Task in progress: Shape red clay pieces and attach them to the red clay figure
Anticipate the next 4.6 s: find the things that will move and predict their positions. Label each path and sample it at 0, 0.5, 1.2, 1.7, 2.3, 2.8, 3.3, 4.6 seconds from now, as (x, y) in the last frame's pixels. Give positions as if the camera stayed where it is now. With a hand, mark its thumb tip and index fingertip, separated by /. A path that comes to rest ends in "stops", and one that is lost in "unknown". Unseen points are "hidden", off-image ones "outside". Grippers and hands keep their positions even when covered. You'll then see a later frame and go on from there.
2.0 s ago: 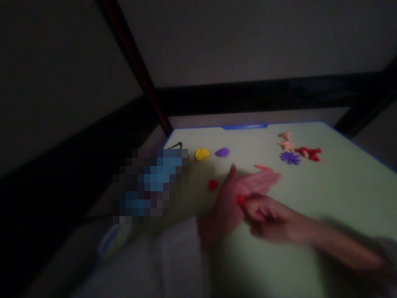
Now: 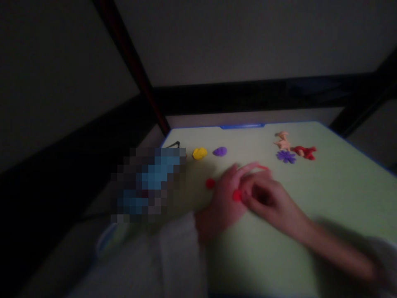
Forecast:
small red clay piece: (237, 195) (239, 190) (238, 188) (231, 184) (229, 183) (227, 179) (241, 183) (255, 176)
right hand: (244, 197)/(243, 201) (242, 191)/(239, 192) (240, 189)/(241, 191) (244, 208)/(235, 192) (241, 212)/(231, 192) (238, 212)/(231, 195) (244, 191)/(246, 186) (255, 183)/(253, 174)

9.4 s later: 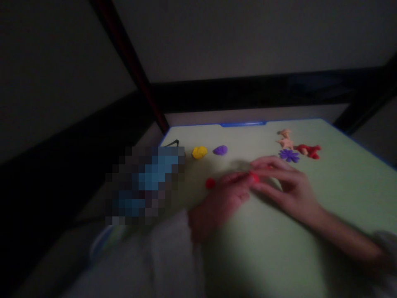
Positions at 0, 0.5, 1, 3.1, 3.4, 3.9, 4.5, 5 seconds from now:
left hand: (254, 179)/(256, 183) (251, 174)/(247, 181) (250, 175)/(249, 180) (251, 176)/(249, 184) (250, 175)/(245, 182) (250, 178)/(249, 184) (253, 179)/(252, 181) (252, 178)/(251, 182)

